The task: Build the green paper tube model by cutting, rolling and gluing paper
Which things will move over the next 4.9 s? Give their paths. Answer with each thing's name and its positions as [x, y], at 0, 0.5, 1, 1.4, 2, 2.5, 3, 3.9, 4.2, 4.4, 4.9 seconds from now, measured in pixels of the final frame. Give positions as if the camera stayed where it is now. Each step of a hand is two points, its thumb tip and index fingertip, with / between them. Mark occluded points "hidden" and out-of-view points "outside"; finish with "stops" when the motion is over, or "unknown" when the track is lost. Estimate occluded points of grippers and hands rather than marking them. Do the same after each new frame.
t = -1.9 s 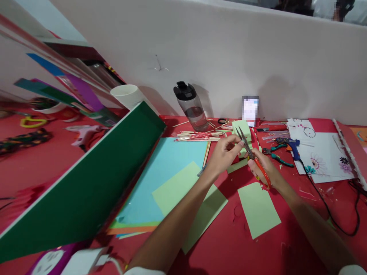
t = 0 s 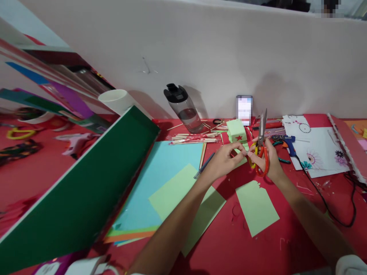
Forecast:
scissors with red and yellow handles: [261, 142] [253, 147] [245, 155] [246, 155] [246, 154] [246, 154] [249, 152] [269, 176] [268, 180] [265, 179] [265, 179]
green paper tube: [240, 163] [240, 163] [240, 163] [240, 163] [240, 163] [240, 163] [240, 163] [240, 163] [240, 163] [235, 168] [240, 167]
small green paper disc: [246, 153] [240, 143] [232, 139] [233, 140] [233, 141] [234, 141] [234, 140] hidden hidden hidden hidden
left hand: [245, 154]/[245, 158] [241, 145]/[239, 149] [232, 143]/[231, 146] [233, 144]/[231, 147] [233, 145]/[232, 147] [233, 145]/[232, 147] [233, 143]/[231, 145] [229, 156]/[227, 158] [224, 166]/[223, 168] [226, 174]/[224, 175] [226, 177]/[225, 178]
right hand: [246, 152]/[254, 143] [242, 158]/[246, 150] [238, 163]/[241, 160] [239, 162]/[241, 161] [238, 162]/[242, 161] [238, 163]/[242, 161] [242, 157]/[243, 157] [281, 182]/[274, 178] [274, 177]/[269, 175] [254, 167]/[250, 160] [250, 163]/[244, 159]

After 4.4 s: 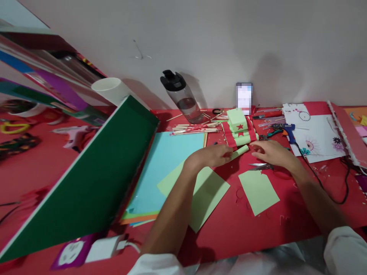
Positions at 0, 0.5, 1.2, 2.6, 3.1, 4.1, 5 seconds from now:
green paper tube: [239, 152] [242, 152] [242, 155] [249, 138] [250, 138] hidden hidden
left hand: [228, 161]/[227, 162] [228, 164]/[227, 165] [229, 163]/[229, 165] [224, 158]/[223, 163] [226, 166]/[223, 168] [244, 158]/[243, 156] [239, 156]/[242, 149]
right hand: [255, 154]/[251, 148] [251, 151]/[245, 147] [250, 156]/[244, 152] [254, 148]/[250, 141] [253, 148]/[250, 142] [252, 152]/[247, 142] [261, 158]/[261, 161]

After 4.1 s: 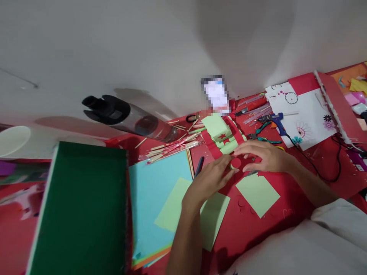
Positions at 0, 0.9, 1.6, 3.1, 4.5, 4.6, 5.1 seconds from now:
left hand: [236, 169]/[235, 164] [230, 168]/[232, 157] [230, 168]/[232, 155] [229, 168]/[231, 156] [241, 173]/[242, 176] [241, 172]/[241, 175] [235, 166]/[236, 166]
right hand: [243, 168]/[235, 157] [255, 157]/[255, 160] [255, 160]/[256, 158] [255, 158]/[255, 160] [245, 171]/[240, 165] [245, 170]/[239, 164] [243, 165]/[243, 156]

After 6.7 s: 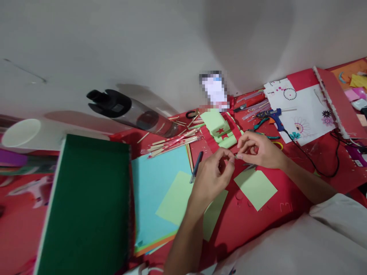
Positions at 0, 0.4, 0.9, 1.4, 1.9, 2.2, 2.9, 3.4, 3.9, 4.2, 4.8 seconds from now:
blue hot glue gun: [274, 115] [274, 115] [274, 115] [274, 115] [279, 107] [288, 109] [269, 148] [265, 151] [264, 136] [259, 139] [264, 138]
small green paper disc: [236, 157] [236, 157] [226, 153] [225, 153] [224, 154] [226, 155] [226, 155] [229, 156] [226, 153] stops
left hand: [232, 159]/[232, 162] [231, 160]/[231, 162] [223, 156]/[221, 159] [221, 153]/[219, 157] [220, 154]/[217, 157] [222, 157]/[220, 158] [224, 158]/[220, 160] [227, 160]/[224, 162] [225, 156]/[222, 160] stops
right hand: [236, 159]/[240, 150] [236, 160]/[239, 150] [264, 129]/[268, 128] [273, 123]/[282, 126] [278, 120]/[287, 118] [282, 127]/[283, 123] [260, 155]/[269, 148] [258, 156]/[265, 150] [257, 144]/[263, 141] [254, 146]/[260, 143] [261, 145]/[265, 142]

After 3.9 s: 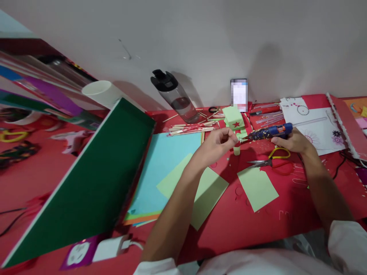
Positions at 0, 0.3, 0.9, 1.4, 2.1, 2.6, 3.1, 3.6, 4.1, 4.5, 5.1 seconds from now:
blue hot glue gun: [275, 132] [271, 133] [276, 132] [293, 127] [270, 137] stops
right hand: [267, 140]/[272, 141] [265, 140]/[269, 141] [272, 139]/[274, 142] [285, 137]/[279, 140] [264, 143]/[283, 142] [264, 145]/[279, 144] [263, 146]/[276, 145] stops

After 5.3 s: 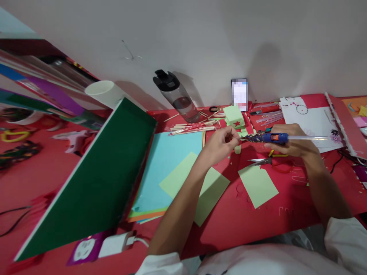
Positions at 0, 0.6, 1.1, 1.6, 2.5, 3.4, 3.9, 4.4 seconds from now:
blue hot glue gun: [270, 138] [271, 137] [270, 137] [275, 135] [273, 130] [284, 129] [288, 128] [290, 128]
left hand: [237, 141]/[237, 142] [238, 141]/[237, 142] [238, 140]/[236, 141] [237, 138]/[235, 140] [240, 138]/[236, 141] [238, 137]/[234, 139] [240, 138]/[236, 140] [244, 138]/[239, 142]

